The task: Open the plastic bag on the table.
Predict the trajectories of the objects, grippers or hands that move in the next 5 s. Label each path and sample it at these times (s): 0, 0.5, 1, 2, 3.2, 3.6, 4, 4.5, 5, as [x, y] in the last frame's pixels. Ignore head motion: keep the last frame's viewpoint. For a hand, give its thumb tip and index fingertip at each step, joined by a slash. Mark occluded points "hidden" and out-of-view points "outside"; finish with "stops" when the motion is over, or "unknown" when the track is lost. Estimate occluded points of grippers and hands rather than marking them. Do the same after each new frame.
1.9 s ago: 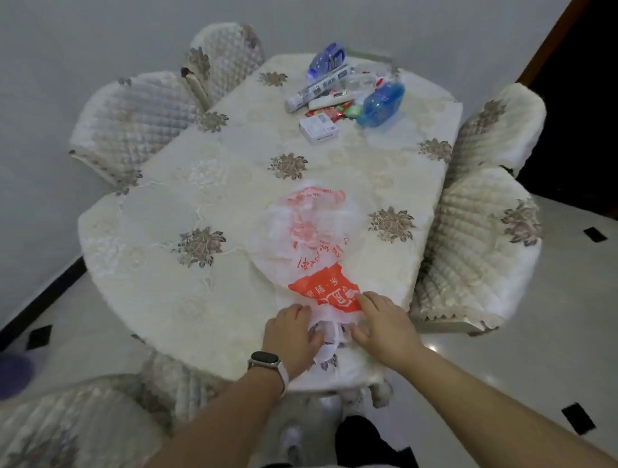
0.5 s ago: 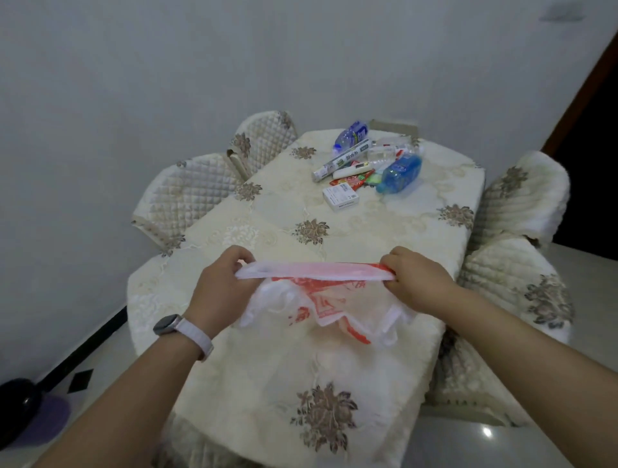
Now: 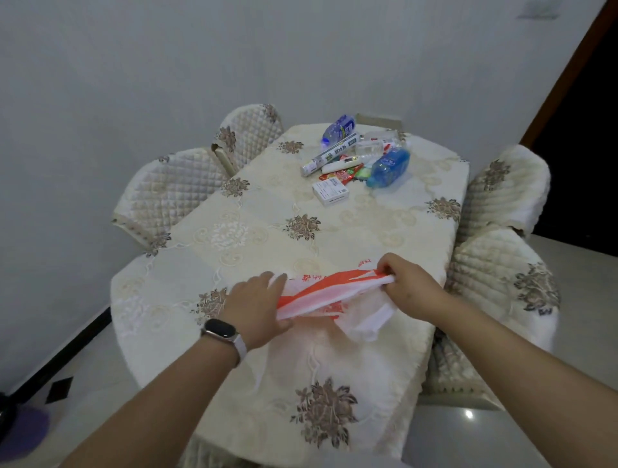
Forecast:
white plastic bag with red print: [326, 301] [315, 321] [308, 334] [331, 354] [329, 363] [317, 368] [313, 369] [317, 370] [305, 376]
left hand: [293, 317]/[283, 278] [299, 276]/[291, 258] [271, 286]/[259, 291] [307, 337]/[302, 293] [315, 377]/[316, 346] [237, 372]/[252, 365] [222, 365]/[198, 380] [236, 375]/[243, 385] [273, 377]/[263, 337]
right hand: [386, 282]/[380, 279] [382, 279]/[392, 289] [368, 310]/[383, 307] [374, 309]/[373, 291] [365, 356]/[355, 327] [335, 341]/[320, 311] [335, 342]/[324, 317] [343, 349]/[331, 326] [347, 360]/[339, 325]

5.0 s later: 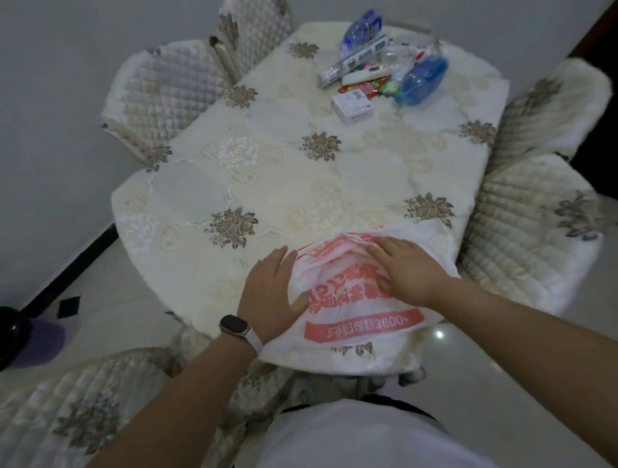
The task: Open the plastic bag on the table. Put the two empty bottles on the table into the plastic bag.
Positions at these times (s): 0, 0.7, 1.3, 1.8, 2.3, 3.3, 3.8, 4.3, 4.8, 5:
white plastic bag with red print: [350, 290] [337, 287] [376, 277] stops
left hand: [306, 293]/[292, 255] [466, 306]/[469, 274] outside outside outside outside outside outside outside outside
right hand: [376, 280]/[368, 246] [522, 297]/[524, 265] outside outside outside outside outside outside outside outside

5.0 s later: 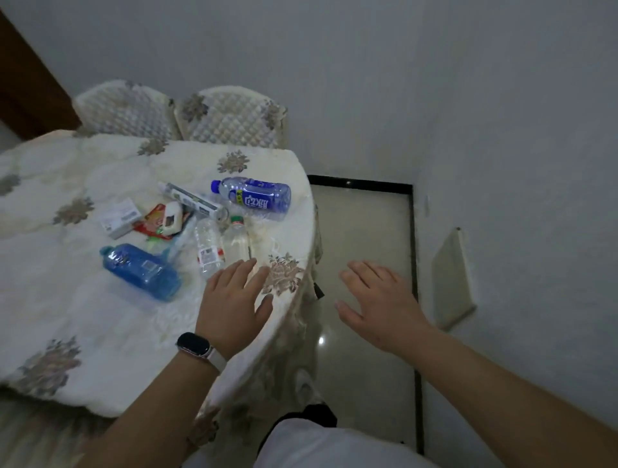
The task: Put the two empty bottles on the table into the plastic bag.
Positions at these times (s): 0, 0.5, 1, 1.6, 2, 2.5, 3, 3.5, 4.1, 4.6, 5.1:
clear ribbed empty bottle: [210, 248] [210, 248] [211, 245] [214, 255] [200, 284] [160, 384] outside outside hidden hidden hidden
clear empty bottle with red and green label: [238, 243] [238, 243] [239, 244] [244, 245] [241, 259] [202, 316] outside outside outside outside outside
left hand: [267, 298]/[262, 275] [218, 258]/[208, 248] [219, 248]/[195, 244] [226, 249]/[214, 255] [218, 275]/[207, 282] [178, 370]/[156, 379] outside unknown
right hand: [340, 303]/[347, 280] [268, 255]/[278, 242] [225, 246]/[242, 237] [232, 244]/[247, 233] [246, 258]/[243, 245] [201, 328]/[192, 308] outside outside outside outside outside

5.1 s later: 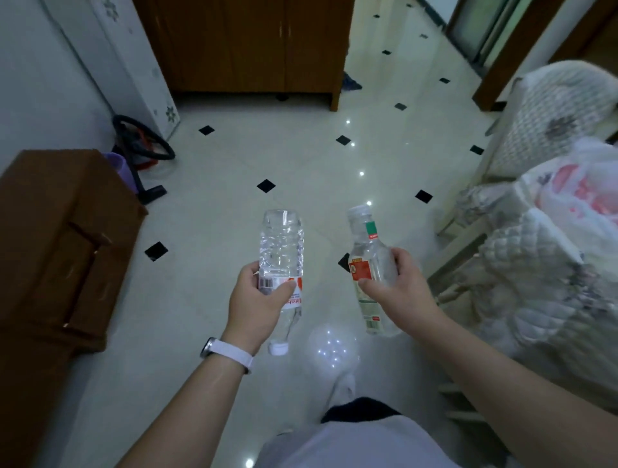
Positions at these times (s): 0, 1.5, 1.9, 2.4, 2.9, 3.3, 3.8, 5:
clear ribbed empty bottle: [281, 274] [431, 51] [500, 77] [606, 97] outside outside outside [608, 107]
clear empty bottle with red and green label: [374, 273] [473, 75] [531, 103] outside outside outside outside [592, 117]
left hand: [292, 282]/[273, 265] [431, 70]/[430, 62] [490, 99]/[494, 93] [585, 119]/[593, 118] [612, 162]/outside [605, 171]/outside [602, 168]/[617, 179] [474, 171]/[481, 188]
right hand: [361, 280]/[378, 256] [464, 86]/[490, 88] [517, 120]/[538, 126] [601, 150]/outside [603, 170]/[616, 193] [598, 180]/[595, 199] [593, 170]/[590, 192] [454, 170]/[448, 189]

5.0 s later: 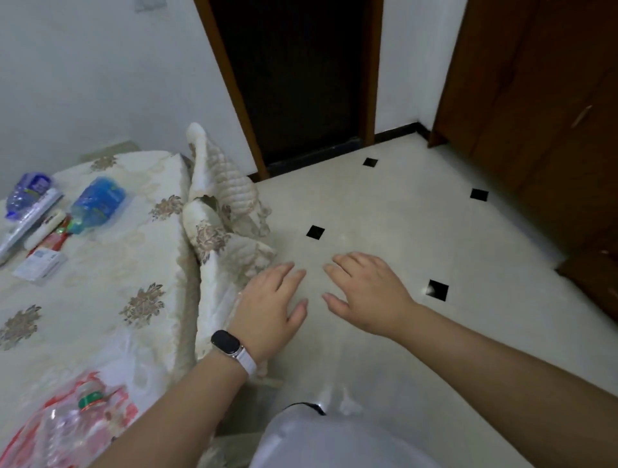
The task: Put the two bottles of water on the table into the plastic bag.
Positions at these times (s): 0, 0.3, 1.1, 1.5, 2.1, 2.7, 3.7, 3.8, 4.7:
left hand: [304, 299]/[299, 273] [329, 249]/[328, 230] [281, 140]/[281, 132] [276, 106]/[274, 101] [253, 73]/[246, 70] [191, 71]/[186, 71] [107, 84]/[96, 89] [99, 90]/[89, 96] [69, 169]/[66, 183]
right hand: [328, 296]/[333, 271] [355, 248]/[361, 231] [300, 137]/[305, 131] [292, 102]/[294, 101] [270, 70]/[269, 72] [205, 64]/[203, 63] [113, 80]/[107, 86] [105, 86]/[99, 92] [43, 148]/[35, 159]

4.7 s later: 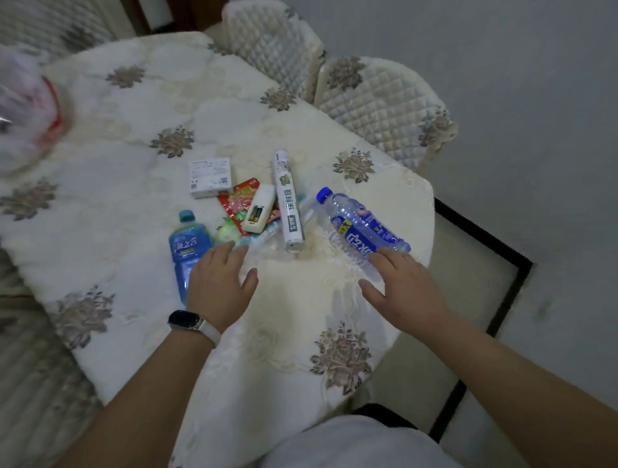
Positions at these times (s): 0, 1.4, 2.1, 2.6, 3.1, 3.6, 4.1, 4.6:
light blue drink bottle with teal cap: [191, 253] [202, 291] outside outside outside outside outside outside
dark blue labeled bottle with blue cap: [363, 228] [360, 247] outside outside outside outside outside outside
left hand: [252, 272]/[242, 252] [226, 286]/[179, 292] outside outside unknown
right hand: [364, 283]/[374, 263] [334, 246]/[343, 221] outside outside outside outside outside outside

